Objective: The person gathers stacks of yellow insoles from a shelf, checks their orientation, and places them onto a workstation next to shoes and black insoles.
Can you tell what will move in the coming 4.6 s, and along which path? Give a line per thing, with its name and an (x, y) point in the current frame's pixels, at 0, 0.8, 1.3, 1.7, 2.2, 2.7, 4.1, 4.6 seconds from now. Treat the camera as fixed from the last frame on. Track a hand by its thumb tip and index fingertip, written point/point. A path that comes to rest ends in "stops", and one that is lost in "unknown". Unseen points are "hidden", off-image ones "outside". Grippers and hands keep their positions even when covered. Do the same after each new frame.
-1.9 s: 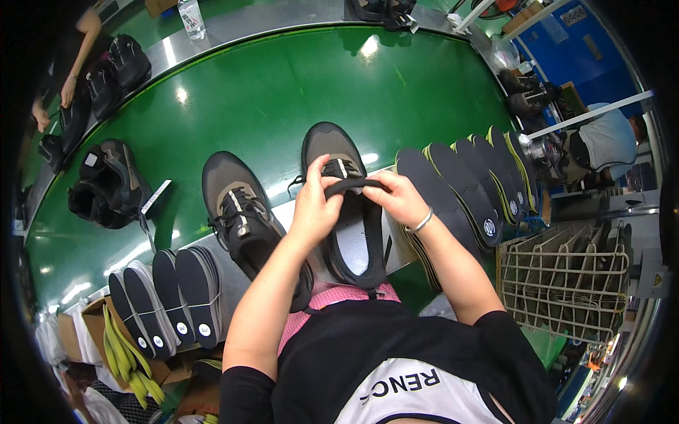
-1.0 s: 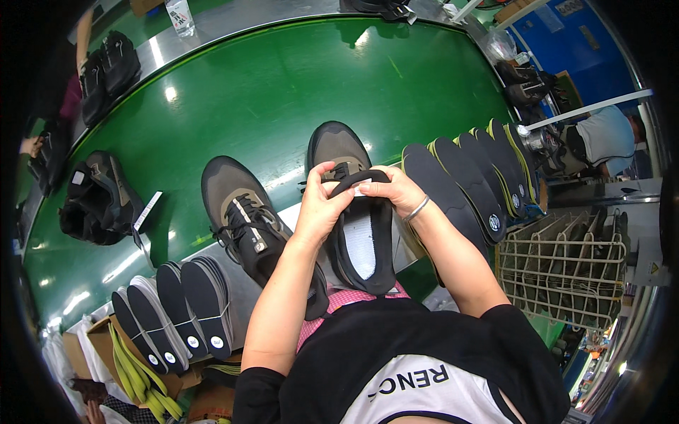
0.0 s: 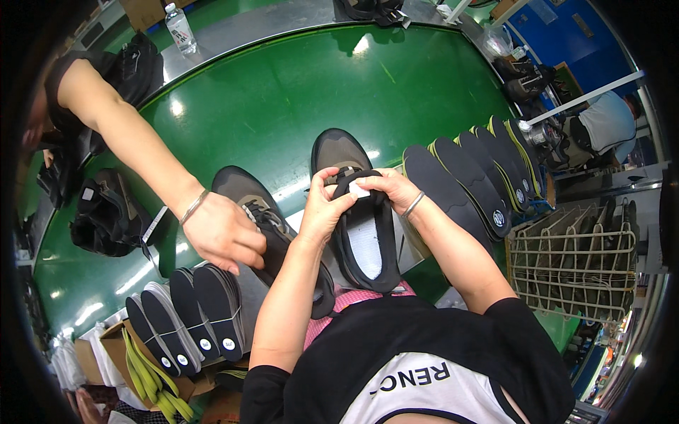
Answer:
brown and black sneaker with hang tags: (354, 210) (367, 213) (374, 212) (379, 212) (378, 213) (347, 227) (179, 106) (179, 106)
brown and black sneaker: (265, 233) (265, 233) (265, 233) (265, 233) (265, 233) (265, 233) (265, 233) (229, 253)
left hand: (357, 196)/(338, 171) (352, 195)/(337, 169) (355, 192)/(337, 171) (354, 192)/(335, 169) (356, 193)/(336, 169) (354, 193)/(337, 172) (250, 251)/(236, 234) (312, 284)/(297, 259)
right hand: (361, 181)/(353, 182) (361, 191)/(350, 184) (363, 190)/(352, 183) (364, 189)/(351, 182) (366, 188)/(354, 179) (365, 177)/(362, 159) (404, 254)/(315, 277) (368, 240)/(329, 252)

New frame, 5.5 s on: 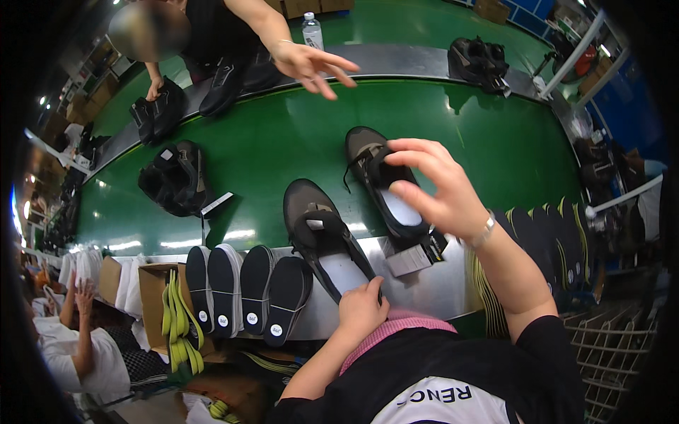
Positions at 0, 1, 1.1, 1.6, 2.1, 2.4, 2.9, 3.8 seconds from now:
brown and black sneaker with hang tags: (384, 185) (419, 250) (418, 248) (428, 238) (422, 246) (424, 237) (425, 237) (431, 280)
brown and black sneaker: (327, 244) (372, 248) stops
black insole with yellow edge: hidden (194, 307) (194, 307) (194, 307) (176, 310) (179, 300) (180, 304) hidden
left hand: (383, 299)/(380, 280) (298, 354)/(286, 352) (284, 368)/(269, 374) (231, 371)/(220, 377) (187, 329)/(172, 315) (212, 345)/(203, 334) (199, 322)/(179, 317) (384, 414)/(375, 412)
right hand: (396, 193)/(394, 161) (451, 306)/(443, 276) (449, 302)/(443, 274) (441, 299)/(441, 279) (438, 301)/(438, 284) (443, 292)/(444, 275) (440, 288)/(442, 266) (434, 283)/(427, 269)

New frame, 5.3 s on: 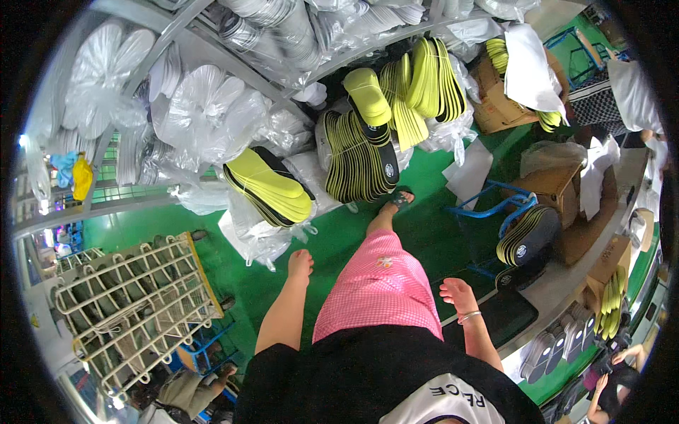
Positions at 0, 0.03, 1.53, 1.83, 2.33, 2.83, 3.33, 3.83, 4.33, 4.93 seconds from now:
small bundle of yellow insoles: (368, 100) (368, 100) (368, 100) (367, 98) (369, 102) (371, 100) (373, 97) (351, 111) (343, 125) (349, 131)
tied bundle of yellow and black insoles: (435, 79) (435, 79) (435, 79) (435, 79) (432, 80) (468, 109) (432, 81) stops
tied bundle of yellow insoles: (401, 104) (401, 104) (401, 104) (401, 104) (401, 104) (401, 104) (401, 104) (401, 104) (389, 111) (389, 100)
left hand: (307, 249)/(308, 251) (308, 251)/(309, 252) (343, 141)/(332, 139) (382, 112)/(359, 94) (382, 131)/(363, 107) (384, 130)/(364, 106) (382, 131)/(363, 108) (344, 161)/(335, 136) (343, 130)/(332, 119) (385, 92)/(366, 84)
right hand: (447, 283)/(444, 282) (448, 283)/(443, 282) (382, 186)/(390, 180) (413, 158)/(421, 157) (419, 80)/(454, 72) (487, 116)/(471, 110) (429, 84)/(461, 81) (443, 107)/(460, 106) (418, 142)/(431, 145) (390, 116)/(399, 104)

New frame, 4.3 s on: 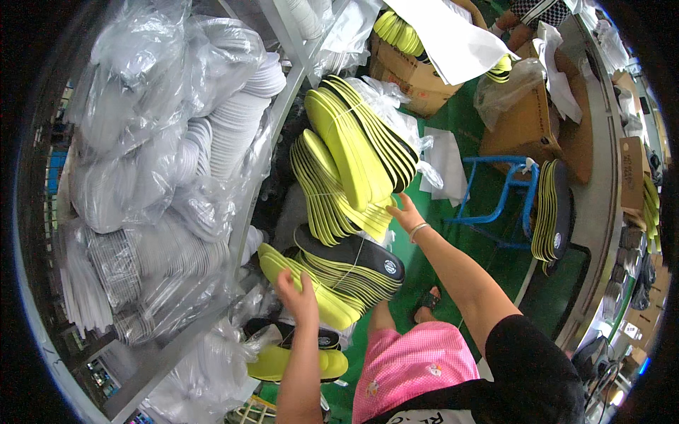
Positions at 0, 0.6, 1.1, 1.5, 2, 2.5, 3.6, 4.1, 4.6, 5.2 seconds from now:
tied bundle of yellow and black insoles: (359, 140) (359, 140) (353, 141) (423, 237) (423, 237) (423, 237) (423, 237) (423, 237) (423, 235) (452, 263)
tied bundle of yellow insoles: (331, 199) (324, 202) (315, 207) (314, 206) (321, 254) (331, 268) (317, 192) (328, 159) stops
thick bundle of yellow and black insoles: (355, 268) (355, 268) (355, 268) (355, 268) (355, 268) (355, 268) (313, 279) (312, 269) stops
left hand: (308, 274)/(287, 268) (311, 188)/(285, 188) (292, 202)/(289, 191) (298, 201)/(284, 196) (303, 266)/(294, 247) (325, 295)/(328, 274) (286, 279)/(292, 273) (427, 261)/(415, 238) (419, 241)/(418, 216) (459, 292)/(465, 276)
right hand: (385, 208)/(397, 193) (346, 240)/(345, 217) (367, 196)/(360, 190) (343, 235)/(343, 202) (348, 281)/(356, 240) (374, 282)/(359, 259) (339, 234)/(348, 189) (429, 256)/(448, 257) (422, 248)/(445, 249) (459, 282)/(452, 255)

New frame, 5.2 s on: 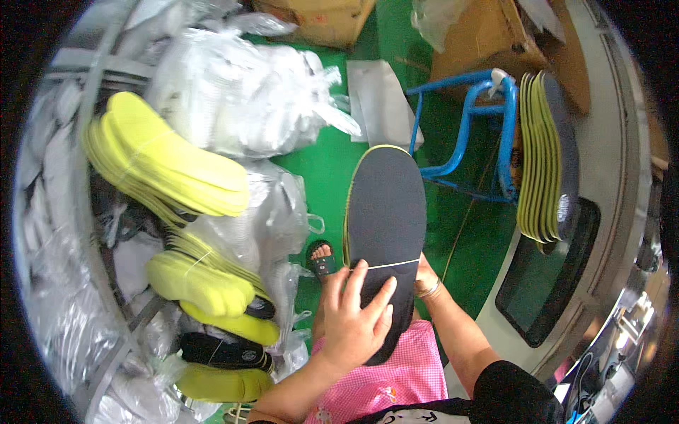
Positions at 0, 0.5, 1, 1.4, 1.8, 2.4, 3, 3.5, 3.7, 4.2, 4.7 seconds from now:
tied bundle of yellow and black insoles: (384, 252) (228, 281) (187, 241) (168, 226) (180, 227) (191, 214) (208, 225) (218, 244) (216, 248) (189, 263) (189, 263)
thick bundle of yellow and black insoles: (207, 276) (207, 276) (207, 276) (207, 276) (207, 276) (208, 264) (219, 344) (213, 319) (215, 321) (216, 356) (287, 388)
left hand: (386, 309)/(393, 284) (233, 382)/(175, 325) (172, 278)/(159, 259) (173, 278)/(149, 275) (197, 259)/(181, 247) (199, 272)/(214, 257) (206, 371)/(216, 343) (199, 344)/(210, 319) (200, 345)/(210, 318) (205, 379)/(210, 348) outside/(210, 417)
right hand: (402, 277)/(394, 232) (288, 295)/(261, 217) (216, 226)/(214, 179) (194, 208)/(190, 175) (189, 245)/(182, 189) (203, 244)/(193, 186) (210, 276)/(196, 231) (314, 210)/(329, 193) (320, 218)/(295, 224) (293, 252)/(292, 251) (285, 373)/(266, 340)

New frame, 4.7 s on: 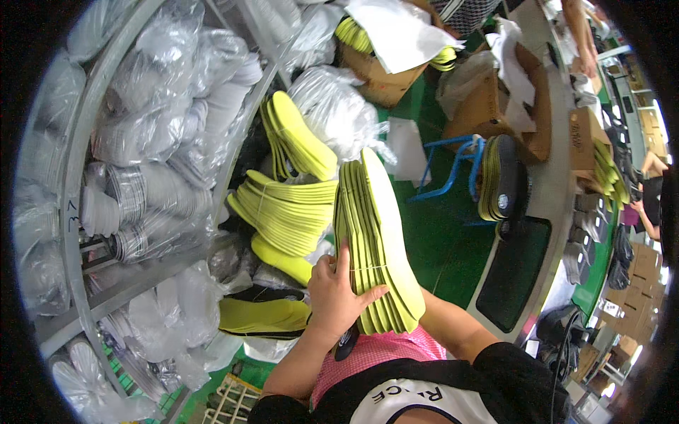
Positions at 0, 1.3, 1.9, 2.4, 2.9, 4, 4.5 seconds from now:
thick bundle of yellow and black insoles: (373, 244) (586, 351) (596, 368) (621, 313) (598, 265) (595, 277) (604, 260)
black insole with round logo and yellow underside: hidden hidden (548, 391) (557, 366) (558, 367) (555, 374) (560, 375)
left hand: (384, 289)/(341, 242) (574, 301)/(561, 301) (598, 321)/(586, 324) (624, 284)/(612, 289) (606, 254)/(599, 235) (590, 273)/(611, 247) (591, 267)/(611, 249)
right hand: (365, 249)/(346, 245) (570, 342)/(563, 311) (551, 389)/(558, 369) (550, 392)/(548, 371) (549, 377)/(555, 364) (540, 390)/(546, 377) (547, 389)/(552, 376)

